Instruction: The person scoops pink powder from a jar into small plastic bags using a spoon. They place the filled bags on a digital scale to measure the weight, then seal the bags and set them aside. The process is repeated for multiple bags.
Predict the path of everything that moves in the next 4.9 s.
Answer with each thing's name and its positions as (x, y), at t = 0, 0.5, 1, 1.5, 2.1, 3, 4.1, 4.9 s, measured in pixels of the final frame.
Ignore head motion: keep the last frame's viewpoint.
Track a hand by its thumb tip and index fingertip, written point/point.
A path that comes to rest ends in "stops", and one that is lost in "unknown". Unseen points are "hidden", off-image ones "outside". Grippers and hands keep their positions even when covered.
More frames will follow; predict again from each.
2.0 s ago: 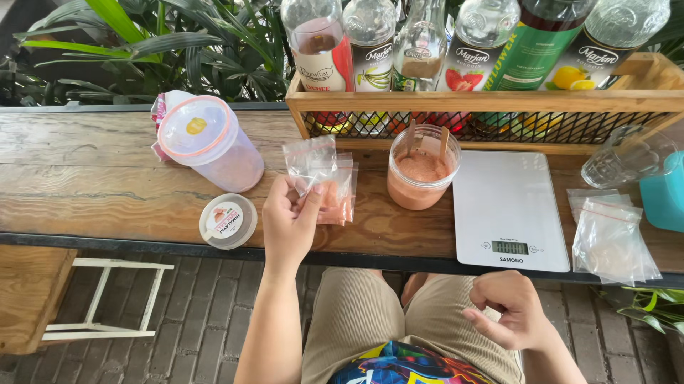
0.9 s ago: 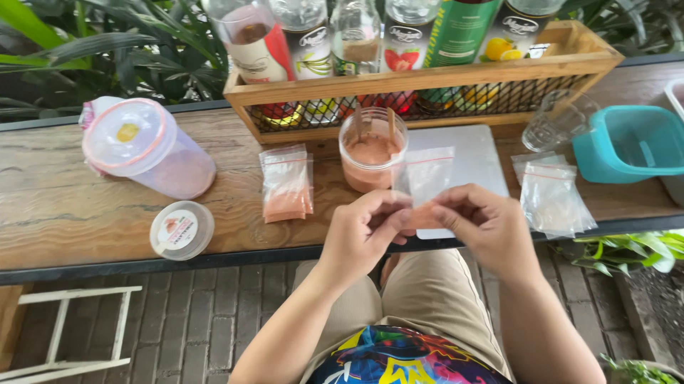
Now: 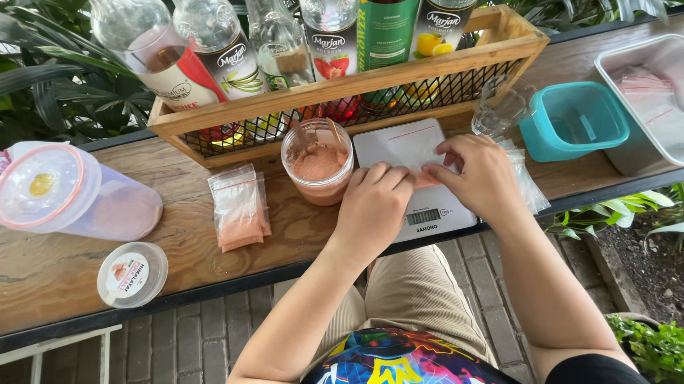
small zip bag of pink powder: (415, 153) (414, 163) (414, 163) (414, 163) (414, 162) (410, 167) (368, 194) (360, 194)
left hand: (406, 191)/(412, 182) (366, 255)/(367, 239) (320, 244)/(312, 259) (324, 243)/(314, 257) (329, 245)/(314, 261) (343, 248)/(338, 249) (363, 189)/(371, 172) (348, 187)/(344, 195)
right hand: (426, 165)/(439, 152) (467, 200)/(469, 198) (471, 211)/(470, 213) (467, 209)/(466, 210) (418, 153)/(417, 146) (418, 154)/(417, 153) (384, 207)/(383, 189) (365, 161)/(372, 148)

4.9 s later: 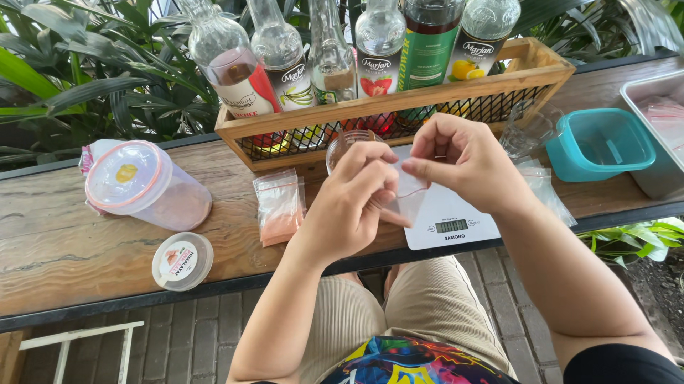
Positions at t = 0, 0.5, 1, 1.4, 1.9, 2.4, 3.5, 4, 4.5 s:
small zip bag of pink powder: (402, 195) (405, 162) (378, 145) (372, 146) (366, 144) (367, 137) (365, 133) (361, 133) (359, 129)
left hand: (396, 185)/(391, 193) (373, 150)/(374, 160) (344, 154)/(342, 159) (340, 151)/(339, 151) (338, 155)/(337, 159) (341, 156)/(340, 157) (340, 140)/(341, 143) (346, 146)/(342, 145) (342, 147)/(340, 146)
right hand: (405, 168)/(412, 157) (400, 180)/(406, 183) (400, 150)/(408, 150) (403, 144)/(402, 143) (396, 140)/(396, 136) (392, 125)/(392, 126) (381, 134)/(380, 115) (380, 130)/(379, 111) (380, 138)/(378, 120)

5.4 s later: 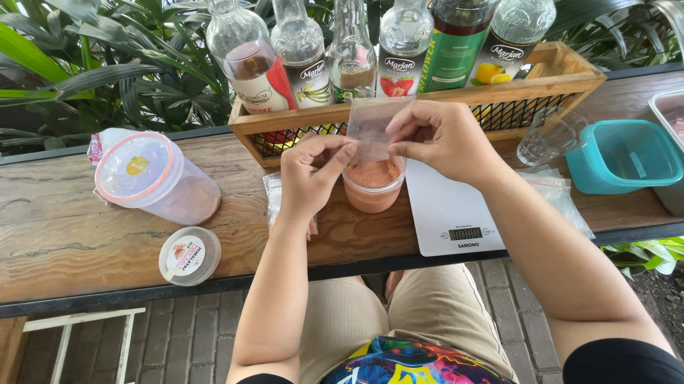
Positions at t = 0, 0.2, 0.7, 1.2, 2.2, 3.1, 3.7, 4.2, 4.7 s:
small zip bag of pink powder: (373, 128) (373, 126) (375, 131) (383, 145) (390, 162) (554, 184) (544, 199) (543, 193) (548, 198)
left hand: (354, 146)/(355, 143) (353, 144)/(354, 141) (358, 147)/(356, 145) (353, 143)/(355, 144) (352, 143)/(360, 145) (559, 179)/(548, 168) (509, 181)/(508, 180) (525, 182)/(519, 167) (431, 234)/(428, 241)
right hand: (389, 150)/(392, 135) (387, 149)/(391, 135) (386, 148)/(388, 139) (390, 151)/(385, 134) (406, 175)/(404, 164) (564, 206)/(575, 185) (554, 217)/(559, 199) (542, 218)/(536, 207) (532, 216)/(527, 217)

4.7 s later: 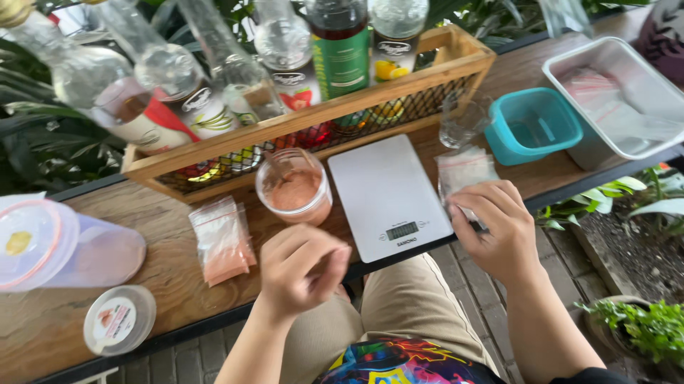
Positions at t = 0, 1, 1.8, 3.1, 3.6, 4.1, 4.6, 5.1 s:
small zip bag of pink powder: (221, 241) (221, 241) (215, 241) (397, 175) (391, 181) (381, 177) stops
left hand: (347, 248)/(348, 254) (235, 267)/(237, 272) (199, 261)/(194, 268) (367, 154)/(371, 160) (373, 136)/(381, 146) (315, 284)/(310, 279) (308, 263)/(298, 278) (304, 261)/(299, 279)
right hand: (451, 203)/(446, 205) (365, 255)/(362, 257) (224, 283)/(245, 255) (410, 184)/(413, 179) (401, 185)/(409, 179) (462, 220)/(472, 243) (464, 232)/(468, 264) (454, 218)/(464, 243)

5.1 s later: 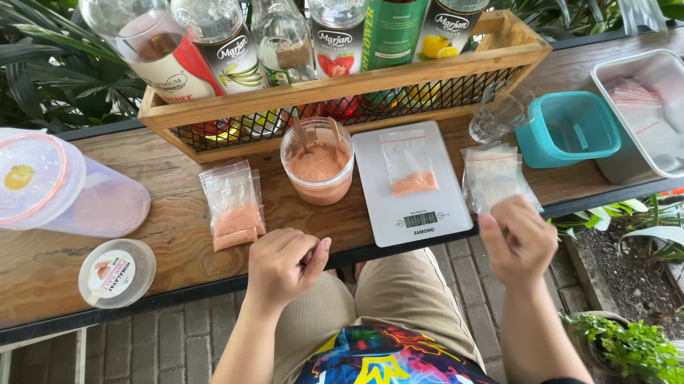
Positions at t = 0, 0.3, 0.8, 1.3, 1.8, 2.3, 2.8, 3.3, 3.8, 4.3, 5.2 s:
small zip bag of pink powder: (408, 162) (408, 162) (409, 164) (411, 166) (416, 168) (391, 195) (376, 192) (368, 196) (375, 203) (385, 195) (364, 128)
left hand: (323, 238)/(314, 256) (327, 239)/(315, 254) (324, 240)/(314, 256) (324, 241)/(315, 255) (344, 240)/(340, 245) (403, 182)/(412, 160) (378, 178)/(384, 151) (370, 191)/(377, 157) (373, 210)/(376, 200) (373, 193)/(371, 205) (321, 137)/(317, 143)
right hand: (483, 213)/(487, 240) (438, 150)/(444, 139) (408, 150)/(401, 126) (414, 143)/(414, 131) (425, 143)/(429, 149) (400, 190)/(403, 173) (397, 177)/(386, 160) (384, 195)/(380, 177) (381, 211)/(378, 185) (389, 169)/(387, 150) (382, 138)/(381, 135)

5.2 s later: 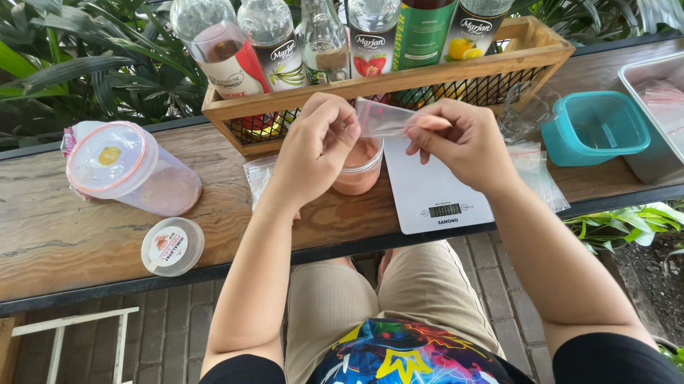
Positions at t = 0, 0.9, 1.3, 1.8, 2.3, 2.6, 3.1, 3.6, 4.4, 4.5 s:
small zip bag of pink powder: (393, 119) (367, 119) (360, 117) (356, 115) (348, 104) (355, 110) (356, 110) (358, 117) (542, 134) (548, 144)
left hand: (355, 126)/(352, 133) (335, 131)/(336, 134) (328, 134)/(329, 135) (326, 138)/(325, 137) (320, 133)/(323, 131) (329, 135)/(330, 134) (333, 137)/(333, 134) (321, 132)/(322, 131) (514, 123)/(526, 116) (516, 129)/(527, 124)
right hand: (409, 130)/(408, 128) (395, 120)/(395, 108) (392, 113)/(392, 105) (384, 101)/(382, 94) (376, 124)/(372, 85) (363, 130)/(363, 107) (359, 135)/(361, 114) (369, 133)/(368, 106) (550, 160)/(553, 156) (561, 166)/(561, 162)

